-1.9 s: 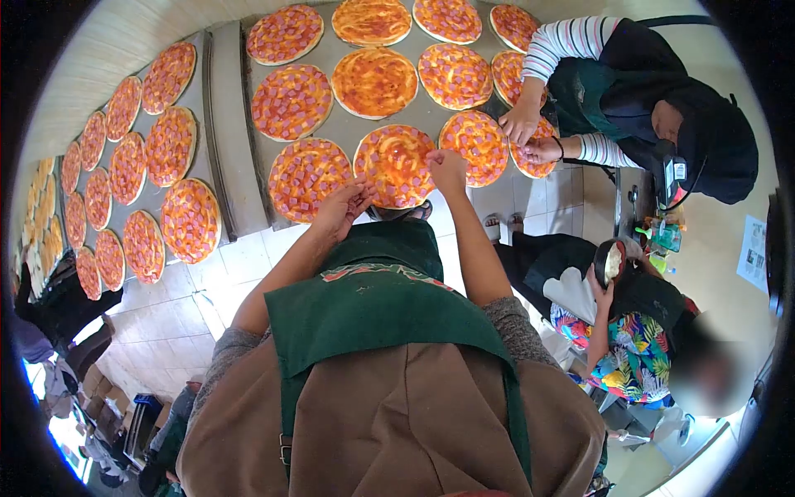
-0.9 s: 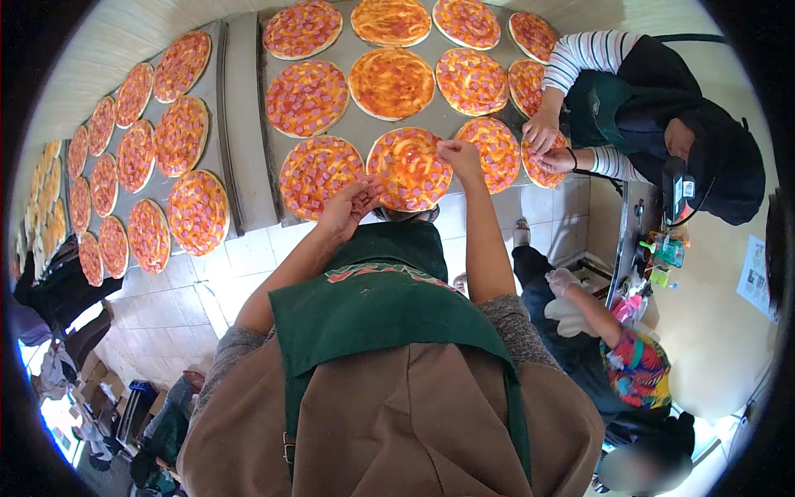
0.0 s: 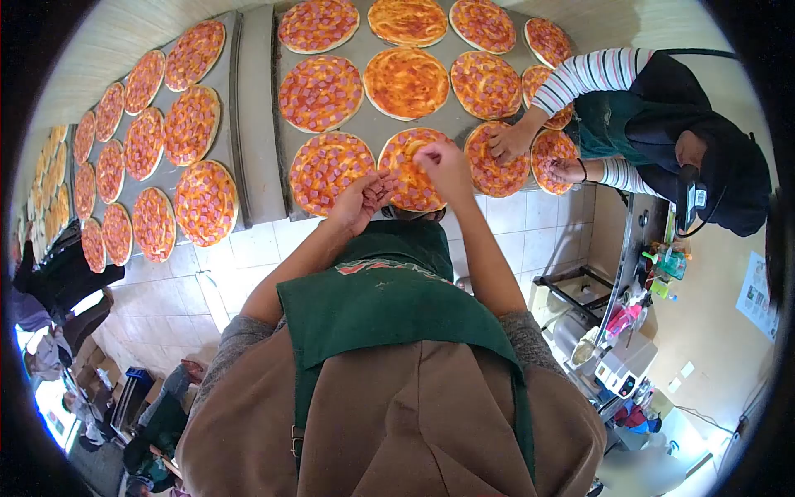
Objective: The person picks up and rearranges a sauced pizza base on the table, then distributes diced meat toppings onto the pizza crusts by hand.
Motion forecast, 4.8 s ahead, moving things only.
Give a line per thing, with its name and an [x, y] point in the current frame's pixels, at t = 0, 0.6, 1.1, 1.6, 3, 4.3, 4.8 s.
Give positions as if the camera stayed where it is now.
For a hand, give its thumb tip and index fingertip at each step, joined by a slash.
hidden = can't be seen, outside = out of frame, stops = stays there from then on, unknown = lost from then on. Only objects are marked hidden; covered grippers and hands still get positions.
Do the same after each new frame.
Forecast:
right hand: [421, 157]/[424, 156] [411, 177]/[411, 171] [419, 145]/[422, 138] [431, 142]/[430, 140] [393, 186]/[391, 176] [459, 161]/[446, 153] [444, 154]/[447, 150]

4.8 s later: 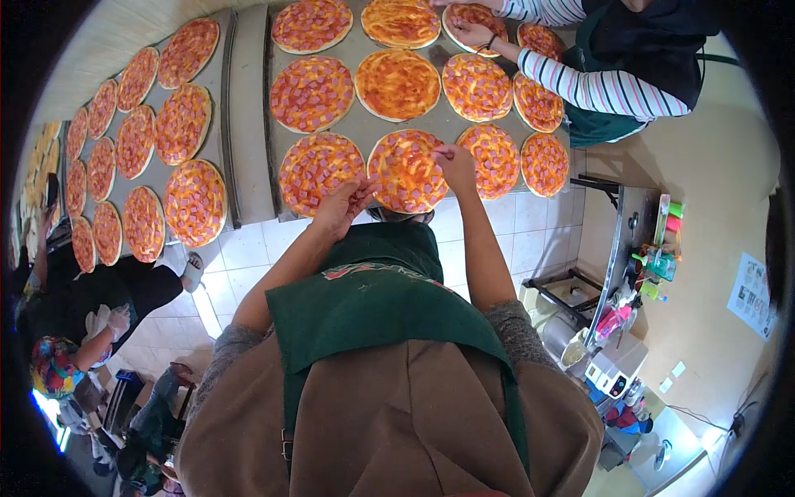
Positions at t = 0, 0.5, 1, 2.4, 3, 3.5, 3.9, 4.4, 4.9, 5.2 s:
handful of diced pink meat: [359, 198] [357, 197] [358, 195] [368, 201] [361, 205] [365, 204] [369, 203] [367, 202] [370, 202] [373, 206]
left hand: [355, 182]/[367, 180] [353, 180]/[365, 179] [352, 179]/[365, 178] [363, 187]/[374, 187] [358, 189]/[369, 188] [361, 187]/[373, 188] [366, 188]/[381, 190] [364, 185]/[377, 185] [365, 188]/[381, 187] [374, 195]/[385, 195]
right hand: [434, 155]/[436, 151] [428, 152]/[431, 149] [403, 176]/[407, 173] [385, 183]/[384, 176] [420, 155]/[422, 155] [429, 158]/[435, 157] [384, 187]/[390, 182] [417, 180]/[419, 179] [375, 198]/[376, 185] [386, 203]/[387, 196]

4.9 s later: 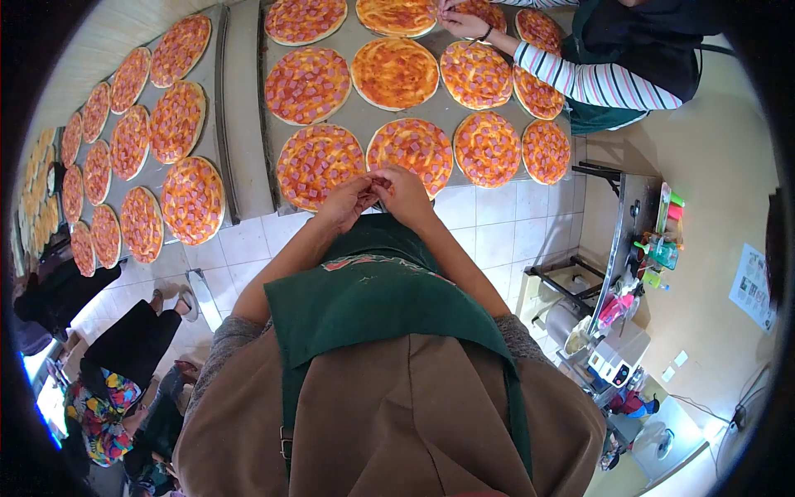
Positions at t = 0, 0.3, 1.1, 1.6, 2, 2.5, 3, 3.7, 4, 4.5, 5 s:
handful of diced pink meat: [370, 193] [373, 197] [367, 197] [365, 196] [365, 197] [367, 194] [364, 191] [357, 173] [346, 170] [338, 166] [330, 155]
left hand: [365, 179]/[381, 177] [374, 185]/[385, 185] [374, 186]/[379, 183] [371, 184]/[377, 180] [371, 185]/[377, 181] [368, 180]/[374, 177] [364, 173]/[374, 174] [356, 156]/[363, 157] [344, 155]/[352, 157] [330, 149]/[341, 149] [324, 136]/[338, 136]
right hand: [374, 189]/[376, 176] [386, 194]/[387, 187] [430, 165]/[434, 165] [422, 161]/[425, 156] [411, 155]/[413, 154] [400, 172]/[403, 173] [404, 157]/[406, 151] [386, 103]/[388, 104] [365, 81]/[367, 83] [359, 66]/[358, 63] [352, 63]/[357, 64]

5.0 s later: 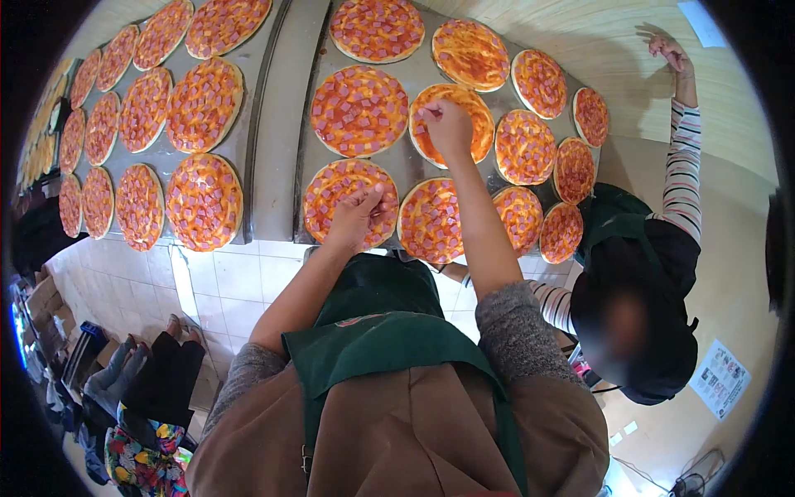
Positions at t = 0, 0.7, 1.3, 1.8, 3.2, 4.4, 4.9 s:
handful of diced pink meat: [374, 209] [380, 185] [368, 178] [385, 181] [369, 186] stops
left hand: [374, 187]/[387, 189] [370, 164]/[391, 165] [355, 158]/[377, 154] [379, 160]/[399, 155] [360, 168]/[374, 163] [358, 173]/[372, 168] [360, 174]/[373, 169]
right hand: [422, 111]/[425, 114] [426, 110]/[426, 111] [409, 122]/[412, 118] [399, 175]/[399, 162] [431, 90]/[432, 85] [457, 81]/[456, 82] [452, 87]/[460, 87]

